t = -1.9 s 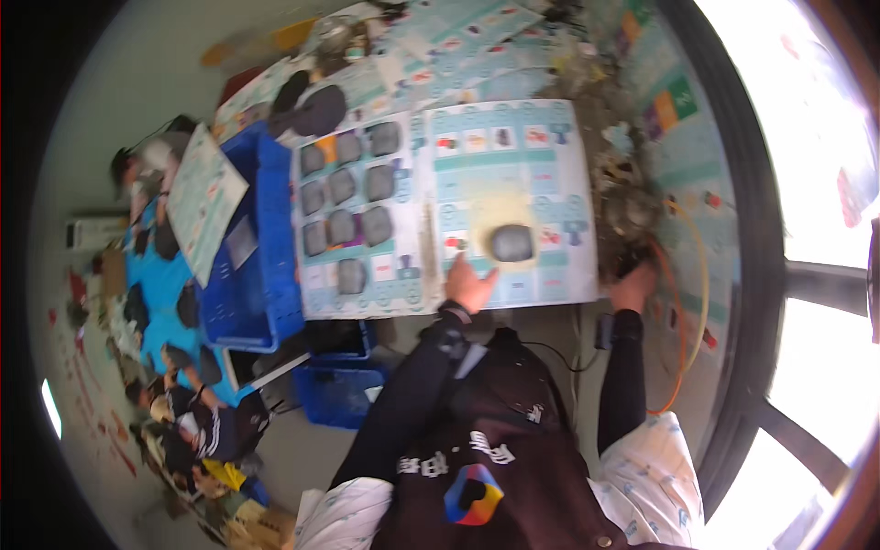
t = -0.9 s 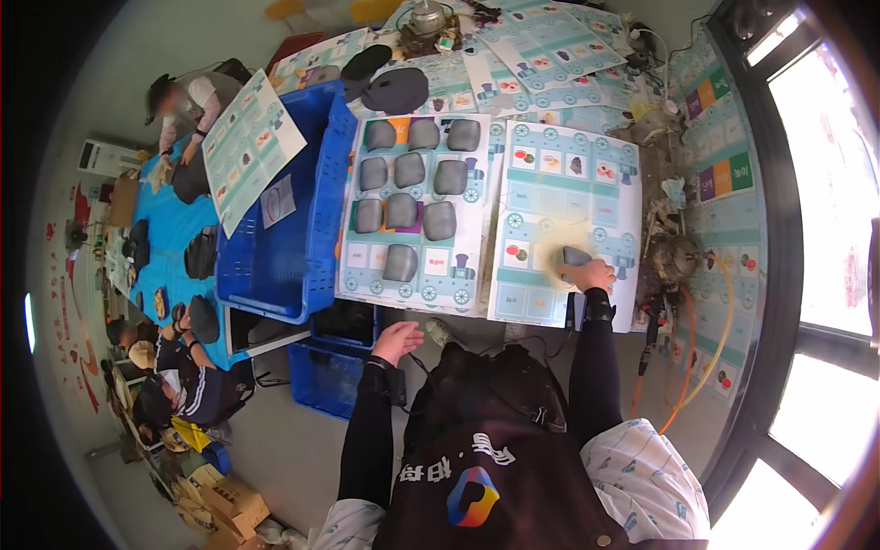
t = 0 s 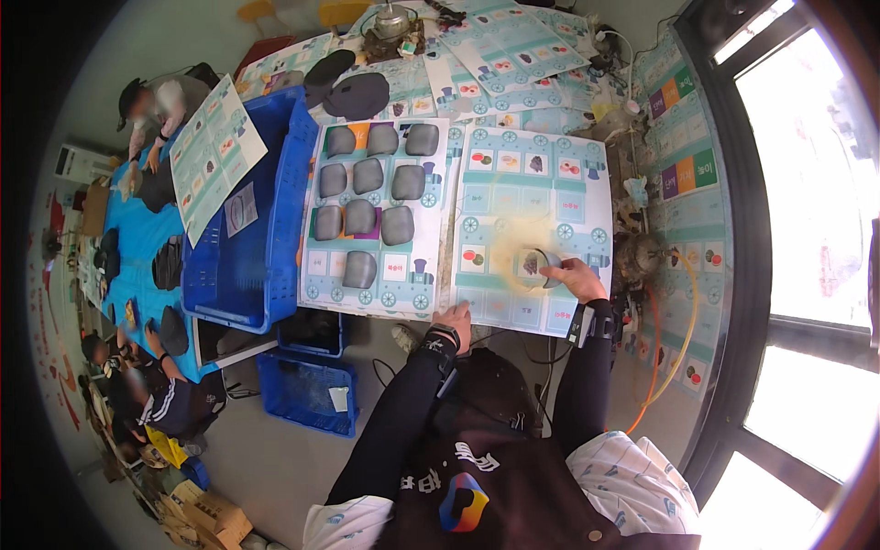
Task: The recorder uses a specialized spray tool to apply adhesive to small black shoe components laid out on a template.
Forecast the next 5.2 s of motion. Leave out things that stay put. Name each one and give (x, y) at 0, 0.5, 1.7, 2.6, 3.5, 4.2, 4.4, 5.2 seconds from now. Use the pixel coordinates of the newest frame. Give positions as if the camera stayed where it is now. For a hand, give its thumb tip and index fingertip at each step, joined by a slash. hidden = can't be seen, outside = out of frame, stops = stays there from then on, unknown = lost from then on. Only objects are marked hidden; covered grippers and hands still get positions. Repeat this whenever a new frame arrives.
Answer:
gray curved shoe toe cap: (538, 265) (476, 277) (358, 271) stops
left hand: (460, 335)/(466, 313) (461, 335)/(458, 321) (352, 311)/(358, 309) (349, 301)/(354, 299) (367, 298)/(367, 290) (369, 306)/(368, 297) stops
right hand: (543, 273)/(558, 265) (484, 307)/(497, 258) (407, 294)/(423, 250) (475, 340)/(478, 326) (469, 363)/(470, 356) unknown

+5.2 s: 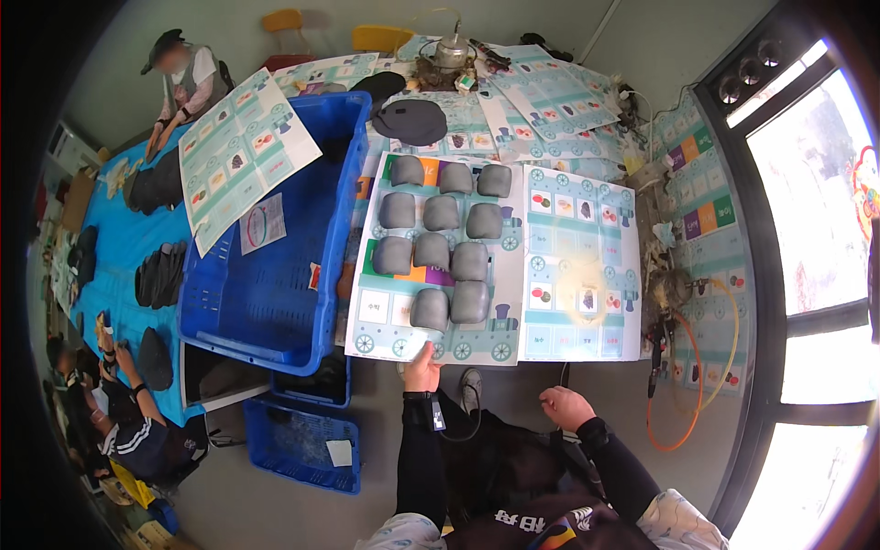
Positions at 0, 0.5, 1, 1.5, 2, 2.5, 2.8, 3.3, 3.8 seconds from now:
printed board with green, orange and purple blocks: (439, 253) (435, 256) (437, 258) (440, 257) (445, 252) (419, 226) (288, 235) (115, 283) (102, 272)
left hand: (428, 344)/(425, 334) (428, 347)/(424, 335) (429, 347)/(423, 336) (380, 343)/(377, 331) (381, 351)/(377, 338) (352, 379)/(342, 353) (271, 400)/(257, 371) (136, 385)/(133, 374) (115, 342)/(114, 335)
right hand: (545, 404)/(545, 398) (535, 354)/(516, 352) (498, 353)/(497, 335) (494, 353)/(493, 338) (506, 361)/(504, 345) (546, 363)/(539, 335) (470, 326)/(452, 291) (181, 299)/(178, 281) (136, 259)/(134, 250)

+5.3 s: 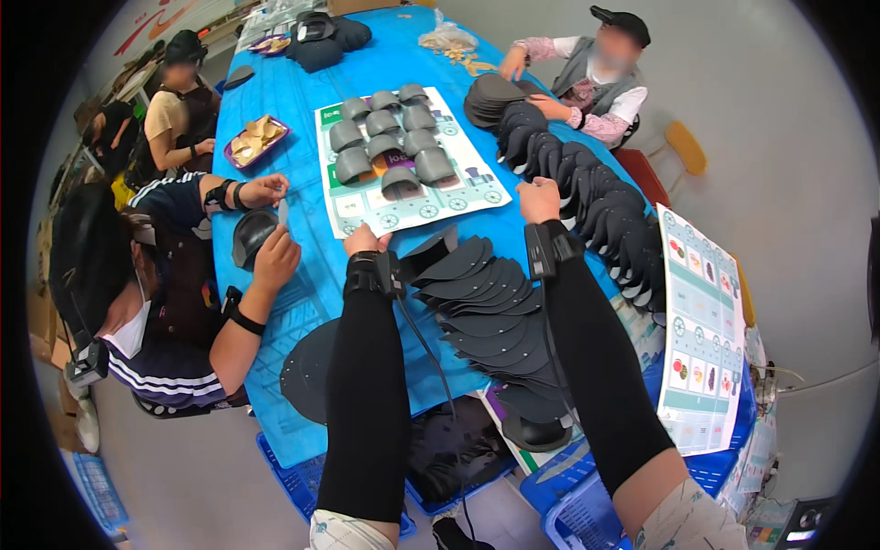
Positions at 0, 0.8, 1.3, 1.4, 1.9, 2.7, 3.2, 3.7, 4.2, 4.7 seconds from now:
printed board with green, orange and purple blocks: (406, 158) (375, 123) stops
left hand: (340, 217)/(343, 218) (467, 299)/(470, 264) outside unknown
right hand: (490, 183)/(508, 176) outside outside outside unknown

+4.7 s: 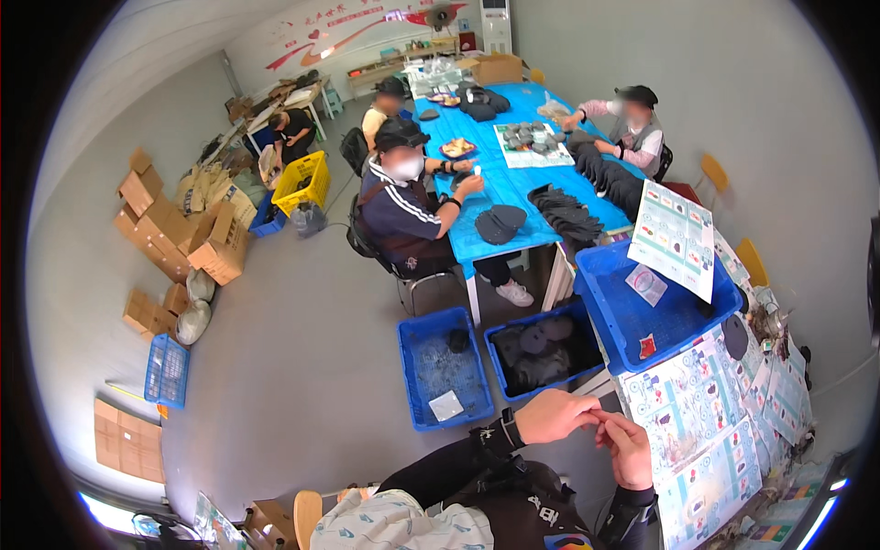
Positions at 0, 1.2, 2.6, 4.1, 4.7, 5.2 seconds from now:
left hand: (590, 421)/(591, 409) (614, 467)/(618, 454) (552, 430)/(554, 434) (554, 440)/(554, 435) (641, 484)/(636, 478) (658, 484)/(653, 479)
right hand: (610, 428)/(602, 410) (617, 444)/(627, 421) (575, 435)/(575, 432) (627, 505)/(629, 501) outside outside

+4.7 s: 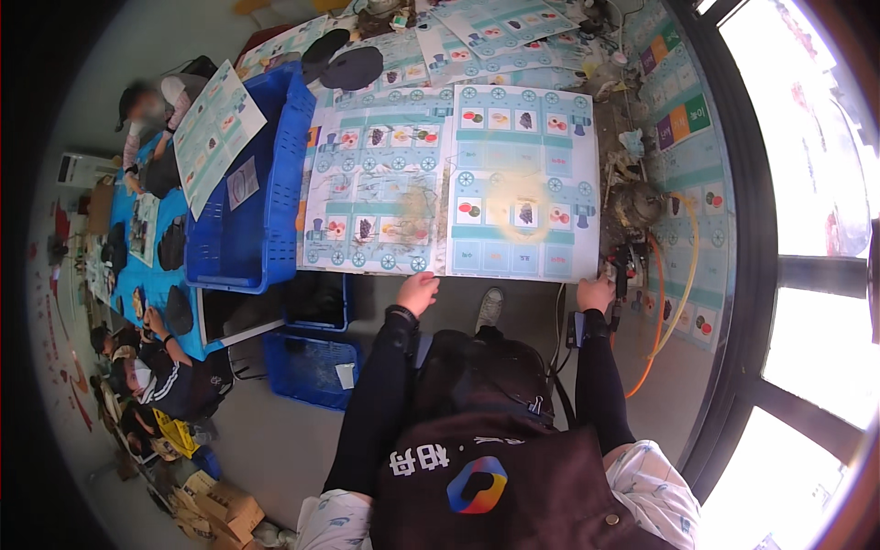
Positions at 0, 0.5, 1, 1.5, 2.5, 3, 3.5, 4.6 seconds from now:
printed sheet with yellow glue stain: (524, 183) (503, 180) (513, 182) (548, 91) (531, 101) (537, 114) (543, 156) (516, 185)
left hand: (435, 280)/(432, 276) (447, 261)/(440, 261) unknown
right hand: (584, 280)/(602, 270) (588, 255)/(587, 251) (597, 255)/(593, 246) (681, 175)/(669, 163) (676, 172)/(664, 158) (670, 182)/(658, 170) (658, 219)/(650, 206) (583, 274)/(591, 267)

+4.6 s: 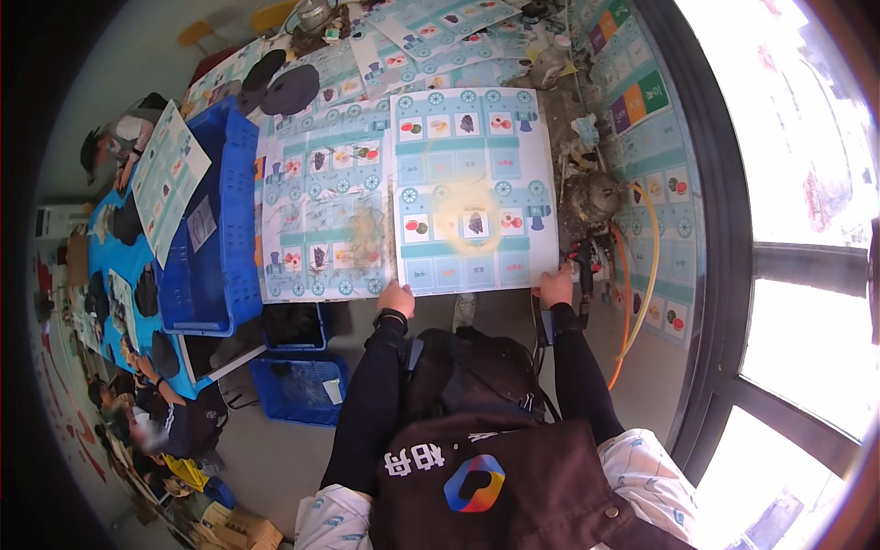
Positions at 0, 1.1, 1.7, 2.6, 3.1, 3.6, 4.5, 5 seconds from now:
clean fruit-train printed sheet: (168, 179) (168, 179) (169, 189) (229, 314) (337, 192) (330, 201) stops
black curved shoe pieces: hidden hidden hidden (197, 158) (197, 158) (197, 158) (238, 143) (187, 198)
black curved shoe pieces: hidden hidden (229, 146) (229, 146) (229, 146) (229, 146) (232, 141) (172, 206)
left hand: (405, 286)/(403, 291) (317, 227)/(324, 246) (181, 214)/(178, 209) (152, 376)/(157, 361) (156, 327)/(156, 312) (200, 245)/(205, 242) (242, 137)/(240, 144) (200, 206)/(204, 192)
right hand: (547, 274)/(555, 265) (559, 279)/(571, 268) (393, 310)/(397, 305) (346, 287)/(346, 259) (375, 275)/(376, 263) (362, 288)/(360, 291) (375, 347)/(377, 347) (300, 308)/(307, 270)

